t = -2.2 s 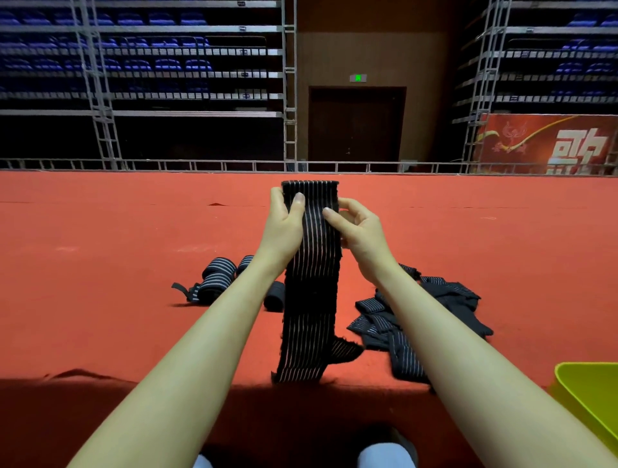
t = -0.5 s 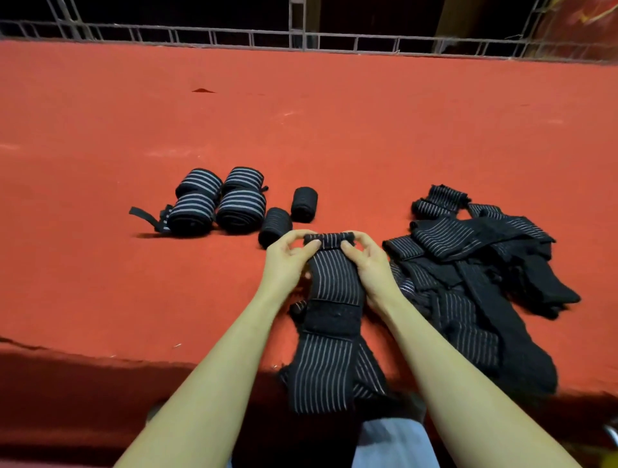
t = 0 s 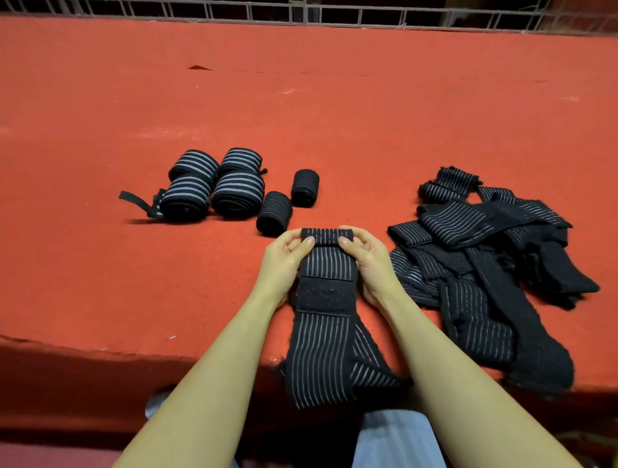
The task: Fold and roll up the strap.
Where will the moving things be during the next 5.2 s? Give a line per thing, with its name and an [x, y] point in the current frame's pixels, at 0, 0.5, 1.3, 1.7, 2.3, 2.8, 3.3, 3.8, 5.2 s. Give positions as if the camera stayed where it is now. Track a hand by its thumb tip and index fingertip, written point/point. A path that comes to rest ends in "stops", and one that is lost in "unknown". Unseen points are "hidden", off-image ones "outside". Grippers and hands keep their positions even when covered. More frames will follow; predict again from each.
black pinstriped elastic strap: [325, 314] [321, 310] [322, 303] [314, 293] [312, 284] [318, 270] [307, 261] [313, 264] [324, 256]
left hand: [314, 240]/[315, 229] [302, 244]/[315, 227] [315, 233]/[317, 219] unknown
right hand: [341, 244]/[336, 236] [339, 238]/[334, 227] [339, 233]/[336, 224] [333, 226]/[329, 222] [331, 234]/[332, 223] [336, 240]/[343, 230] [332, 276]/[321, 293] [329, 243]/[341, 227] [337, 229]/[346, 204]

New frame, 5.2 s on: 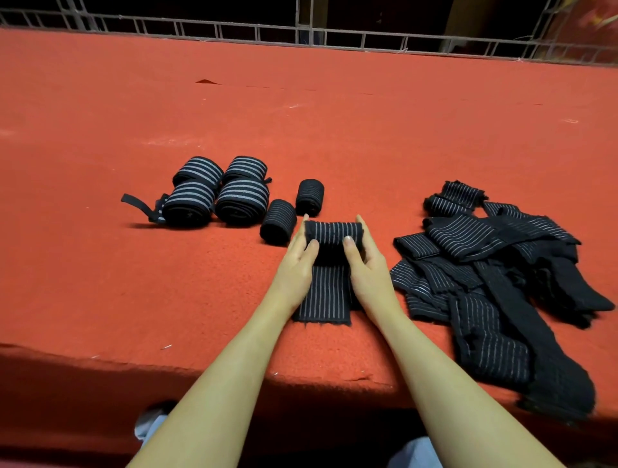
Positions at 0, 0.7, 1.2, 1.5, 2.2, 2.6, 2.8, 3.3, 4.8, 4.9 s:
black pinstriped elastic strap: [329, 265] [326, 256] [325, 243] [329, 239] [319, 243] [324, 227] [323, 217] [308, 226] stops
black pinstriped elastic strap: [427, 283] [427, 283] [427, 283] [427, 283] [427, 283] [427, 283] [427, 283] [427, 283] [421, 268] [417, 266]
left hand: [319, 240]/[308, 215] [313, 244]/[311, 229] [310, 245]/[305, 219] [317, 240]/[305, 208] [320, 244]/[307, 227] [315, 244]/[313, 228] [305, 234]/[311, 216] [288, 234]/[293, 227] [404, 245]/[417, 232] [398, 239]/[407, 233]
right hand: [344, 238]/[353, 213] [346, 247]/[346, 232] [335, 247]/[342, 227] [341, 241]/[353, 215] [335, 250]/[328, 233] [330, 242]/[332, 220] [316, 231]/[324, 209] [310, 236]/[311, 218] [442, 244]/[432, 240] [437, 240]/[430, 236]

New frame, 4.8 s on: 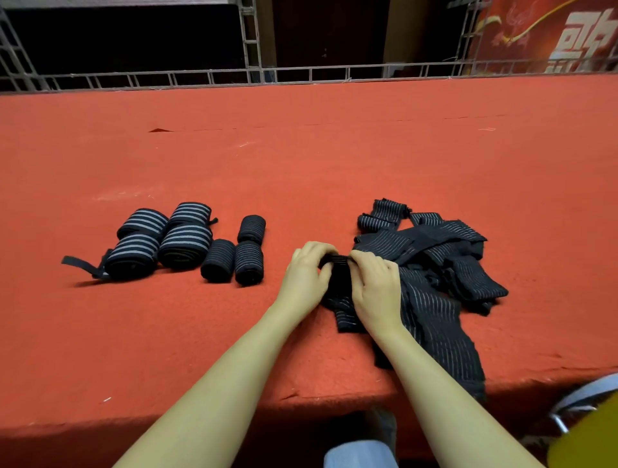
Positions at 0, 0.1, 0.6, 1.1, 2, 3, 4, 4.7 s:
black pinstriped elastic strap: [340, 285] [334, 284] [295, 295] [302, 293] [287, 277] [284, 255] [263, 251] [241, 271]
left hand: [327, 266]/[336, 253] [319, 262]/[326, 255] [277, 285]/[276, 289] [289, 303]/[286, 289] [248, 245]/[256, 243] [289, 244]/[266, 206] [249, 209]/[250, 217] [233, 213]/[228, 221]
right hand: [353, 262]/[347, 259] [346, 259]/[341, 256] [302, 282]/[308, 291] [305, 299]/[303, 291] [289, 256]/[289, 239] [293, 223]/[290, 217] [291, 233]/[285, 202] [255, 210]/[250, 199]

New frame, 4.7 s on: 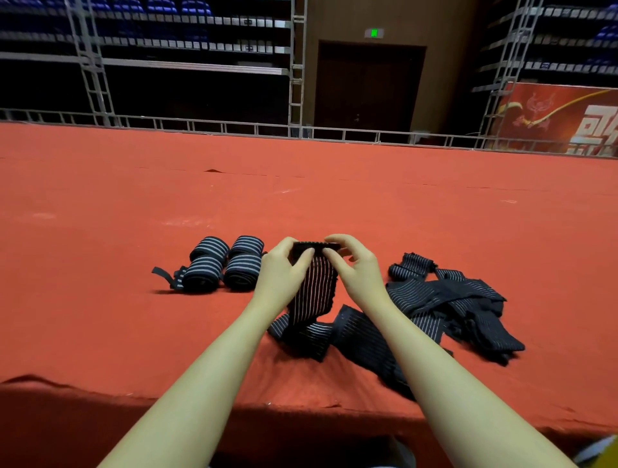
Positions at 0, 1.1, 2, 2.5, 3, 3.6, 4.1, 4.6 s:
black pinstriped elastic strap: [313, 294] [358, 281] [353, 290] [349, 287] [351, 290] [348, 291] [352, 305] [349, 297]
left hand: [310, 250]/[305, 256] [298, 244]/[308, 236] [325, 243]/[319, 249] [313, 226]/[305, 214] [316, 234]/[315, 219] [316, 233]/[311, 216] [303, 227]/[297, 223] [312, 228]/[311, 224]
right hand: [326, 250]/[323, 242] [379, 228]/[380, 225] [366, 236]/[369, 241] [362, 231]/[364, 233] [345, 238]/[340, 247] [347, 235]/[345, 241] [358, 236]/[352, 236] [353, 228]/[370, 207]

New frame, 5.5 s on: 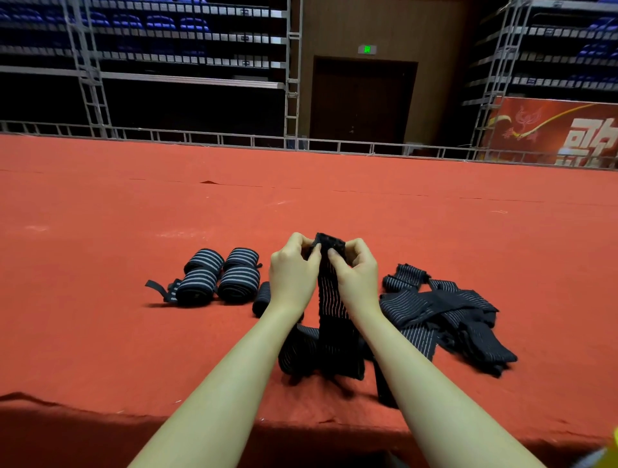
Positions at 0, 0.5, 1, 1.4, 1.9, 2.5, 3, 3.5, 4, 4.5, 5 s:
black pinstriped elastic strap: [334, 314] [330, 311] [331, 310] [325, 289] [310, 286] [304, 277] [302, 357] [301, 371] [300, 377] [300, 379] [299, 374]
left hand: [315, 246]/[316, 247] [320, 241]/[325, 240] [327, 239]/[329, 231] [316, 241]/[310, 236] [293, 213]/[298, 207] [289, 190]/[295, 195] [282, 246]/[278, 256] [281, 315]/[295, 301] [287, 322]/[287, 312] [277, 334]/[284, 322] [280, 331]/[282, 315]

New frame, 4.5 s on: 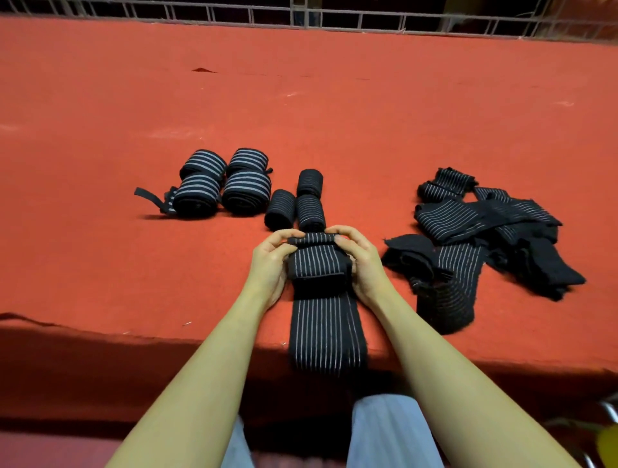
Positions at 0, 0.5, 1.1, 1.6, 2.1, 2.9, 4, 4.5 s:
black pinstriped elastic strap: [323, 299] [323, 293] [322, 295] [328, 302] [325, 299] [320, 294] [318, 284] [321, 275]
left hand: [295, 250]/[304, 237] [299, 246]/[302, 228] [301, 246]/[304, 228] [313, 239]/[287, 218] [307, 236]/[300, 214] [302, 251]/[307, 239] [305, 260]/[308, 233] [305, 235]/[296, 222]

